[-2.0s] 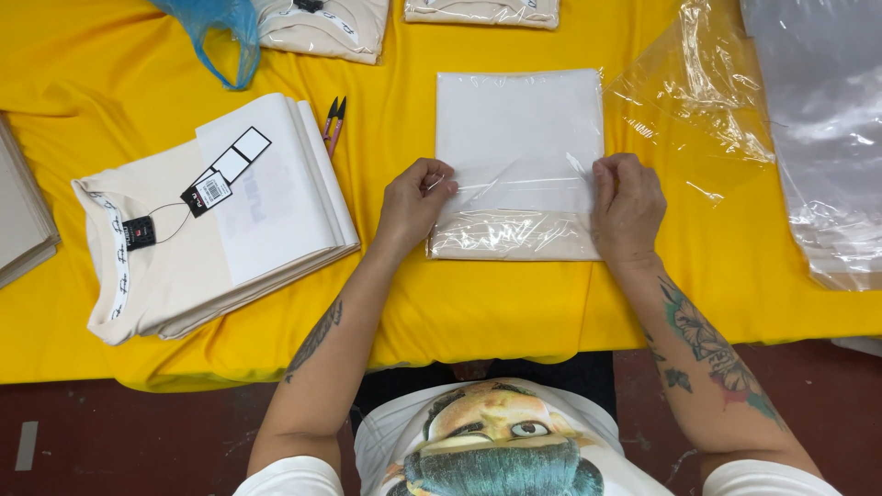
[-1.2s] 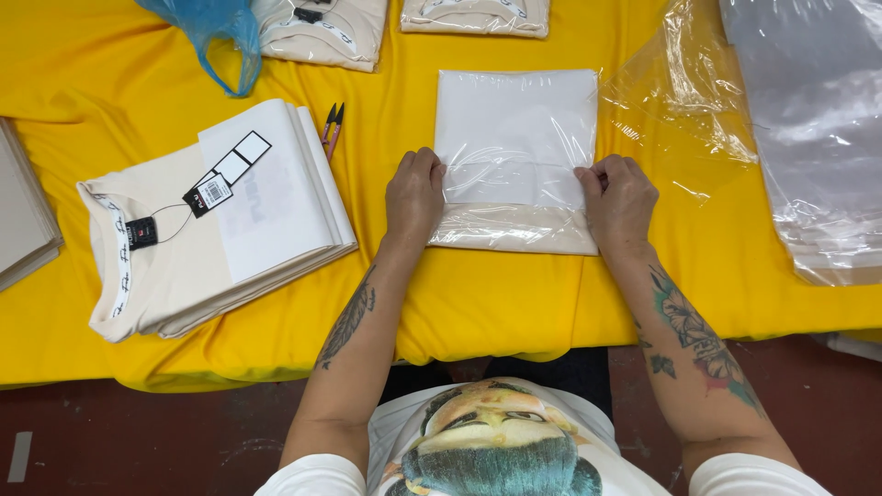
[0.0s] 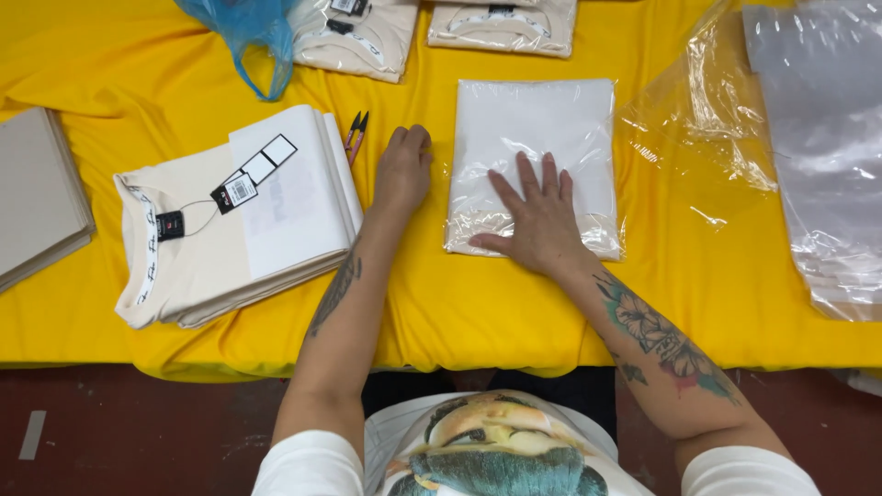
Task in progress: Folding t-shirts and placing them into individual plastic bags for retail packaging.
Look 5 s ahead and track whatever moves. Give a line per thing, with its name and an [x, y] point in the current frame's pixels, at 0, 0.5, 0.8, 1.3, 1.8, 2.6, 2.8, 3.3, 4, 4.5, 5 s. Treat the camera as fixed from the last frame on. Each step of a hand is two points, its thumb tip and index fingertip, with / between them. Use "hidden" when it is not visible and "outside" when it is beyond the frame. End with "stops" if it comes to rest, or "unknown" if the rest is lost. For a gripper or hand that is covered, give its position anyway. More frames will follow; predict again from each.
bagged cream t-shirt: [533, 168] [544, 169] [540, 167] [357, 146] [76, 142] [63, 130] stops
clear plastic bag: hidden hidden hidden hidden hidden outside outside outside [519, 229] [511, 205] [499, 182]
left hand: [423, 152]/[427, 143] [470, 218]/[448, 191] [461, 239]/[500, 191] [244, 220]/[241, 190] [55, 198]/outside [241, 214]/[222, 182] [303, 237]/[293, 197] [318, 277]/[327, 234] [377, 216]/[390, 203] [409, 255]/[388, 218] [409, 238]/[397, 214]
right hand: [470, 236]/[493, 180] [610, 175]/[641, 160] [578, 181]/[595, 158] unknown

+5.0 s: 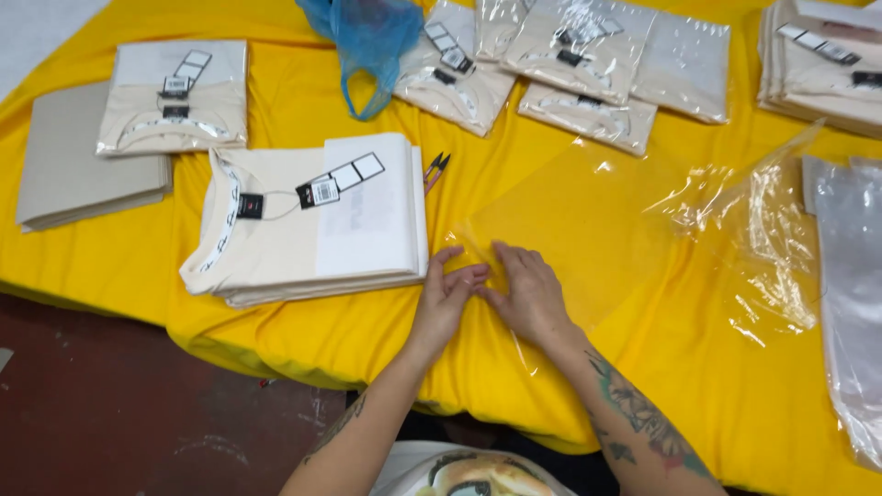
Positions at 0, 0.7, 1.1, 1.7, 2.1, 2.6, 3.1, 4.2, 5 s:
clear plastic bag: [565, 248] [620, 211] [593, 226] [554, 219] [557, 217] [562, 244] [545, 270] [533, 248] [573, 229]
left hand: [467, 277]/[460, 252] [554, 222]/[541, 197] [526, 238]/[538, 222] [470, 227]/[500, 226] [465, 230]/[475, 215] [560, 263]/[575, 233] [542, 236]/[522, 188] [532, 199]/[501, 179] [593, 228]/[568, 159]
right hand: [481, 290]/[490, 255] [556, 231]/[551, 240] [516, 269]/[520, 273] [468, 309]/[478, 254] [488, 345]/[507, 297] [526, 361]/[522, 363] [484, 411]/[485, 413] [618, 216]/[592, 225] [667, 205]/[663, 201]

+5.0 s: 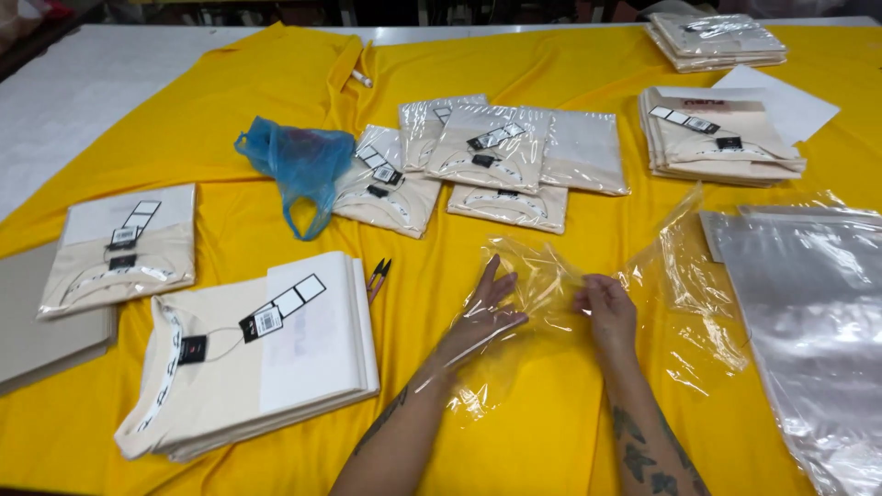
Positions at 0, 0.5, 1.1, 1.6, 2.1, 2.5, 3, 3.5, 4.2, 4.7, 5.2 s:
clear plastic bag: [513, 317] [499, 329] [518, 328] [488, 329] [479, 290] [488, 313] [487, 321] [460, 332] [473, 360] [479, 363] [500, 361]
left hand: [526, 318]/[493, 255] [509, 296]/[523, 273] [549, 363]/[544, 304] [522, 332]/[512, 325] [517, 297]/[476, 238] [489, 268]/[479, 238] [501, 242]/[468, 220] [512, 237]/[470, 208] [540, 301]/[517, 236] [522, 303]/[511, 261] [532, 332]/[528, 289]
right hand: [593, 280]/[590, 276] [583, 288]/[592, 284] [595, 285]/[621, 264] [532, 303]/[538, 278] [524, 296]/[529, 296] [486, 348]/[482, 361] [487, 366]/[495, 388] [473, 398]/[484, 416] [545, 289]/[529, 297] [569, 280]/[578, 272] [599, 273]/[591, 290]

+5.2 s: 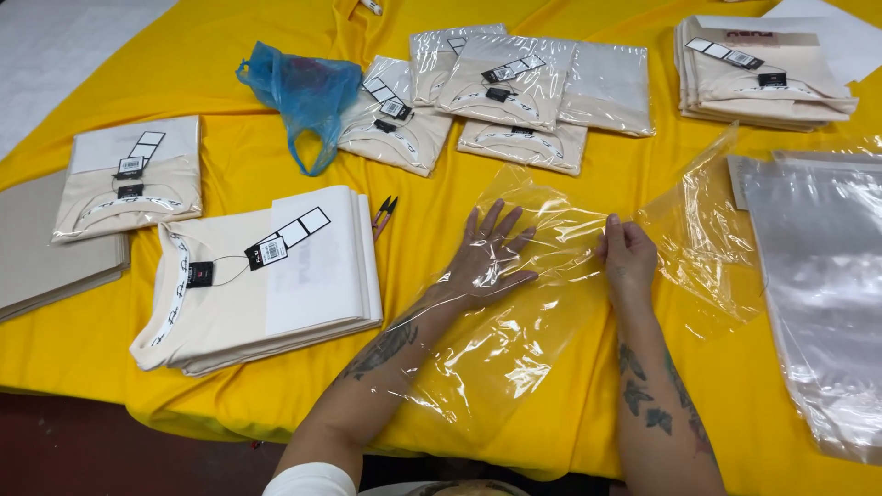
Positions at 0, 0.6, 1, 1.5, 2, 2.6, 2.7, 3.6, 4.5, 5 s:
clear plastic bag: [503, 303] [494, 317] [490, 316] [495, 320] [515, 332] [506, 283] [508, 285] [536, 255] stops
folded cream t-shirt with tag: [256, 274] [256, 274] [256, 274] [256, 274] [256, 274] [256, 274] [256, 274] [257, 276] [416, 374] [436, 370]
left hand: [537, 275]/[536, 231] [542, 333]/[573, 281] [536, 279]/[545, 267] [563, 315]/[562, 255] [543, 390]/[574, 351] [507, 367]/[507, 319] [503, 382]/[510, 339] [179, 326]/[157, 315] [406, 307]/[390, 241] [426, 291]/[430, 273]
right hand: [613, 217]/[602, 235] [599, 229]/[597, 232] [590, 225]/[591, 228] [589, 228]/[585, 232] [576, 218]/[581, 226] [491, 288]/[505, 255] [503, 285]/[515, 253] [310, 276]/[329, 263] [481, 366]/[473, 345] [511, 299]/[506, 268]

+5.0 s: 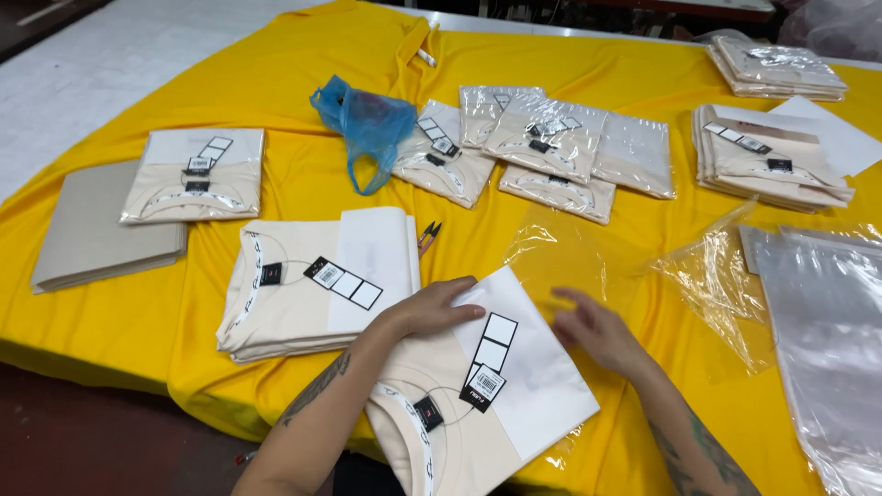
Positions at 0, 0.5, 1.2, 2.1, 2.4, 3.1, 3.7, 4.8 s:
clear plastic bag: [572, 282] [596, 254] [602, 256] [602, 256] [599, 253] [591, 241] [609, 251] [613, 256]
folded cream t-shirt with tag: [475, 383] [485, 398] [518, 347] [495, 371] [489, 380] [487, 390] [543, 400] [547, 402]
left hand: [479, 305]/[478, 291] [490, 322]/[500, 297] [472, 323]/[478, 280] [507, 292]/[497, 276] [498, 302]/[490, 278] [481, 302]/[482, 271] [562, 314]/[537, 264] [561, 310]/[539, 243]
right hand: [554, 323]/[548, 296] [575, 273]/[584, 256] [600, 328]/[587, 321] [574, 329]/[558, 319] [565, 296]/[557, 288] [562, 275]/[562, 277] [563, 309]/[575, 263] [599, 300]/[571, 277]

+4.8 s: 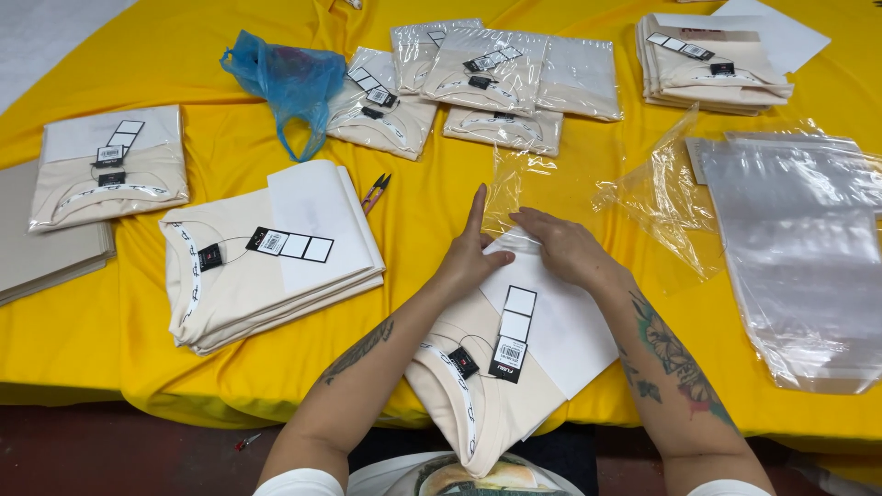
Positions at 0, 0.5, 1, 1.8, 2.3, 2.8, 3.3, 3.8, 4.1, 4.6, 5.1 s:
clear plastic bag: [551, 186] [528, 182] [508, 203] [504, 200] [485, 195] [482, 198] [481, 205] [479, 205] [494, 213] [533, 199] [528, 203]
folded cream t-shirt with tag: [507, 342] [491, 318] [491, 325] [488, 322] [478, 316] [473, 316] [473, 316] [474, 312] [478, 298] [491, 287] [486, 290]
left hand: [510, 250]/[480, 185] [465, 231]/[463, 215] [478, 269]/[493, 238] [540, 280]/[562, 268] [535, 258]/[559, 241] [498, 285]/[524, 271] [428, 280]/[437, 262] [473, 431]/[493, 381] [473, 388]/[496, 368] [452, 368]/[457, 328] [457, 348]/[445, 319]
right hand: [546, 234]/[518, 215] [576, 241]/[569, 228] [583, 274]/[590, 271] [566, 283]/[569, 275] [548, 263]/[551, 249] [542, 270]/[564, 248] [530, 274]/[532, 273] [531, 291]/[529, 286] [523, 304]/[520, 305] [495, 287]/[488, 270] [466, 267]/[460, 262]

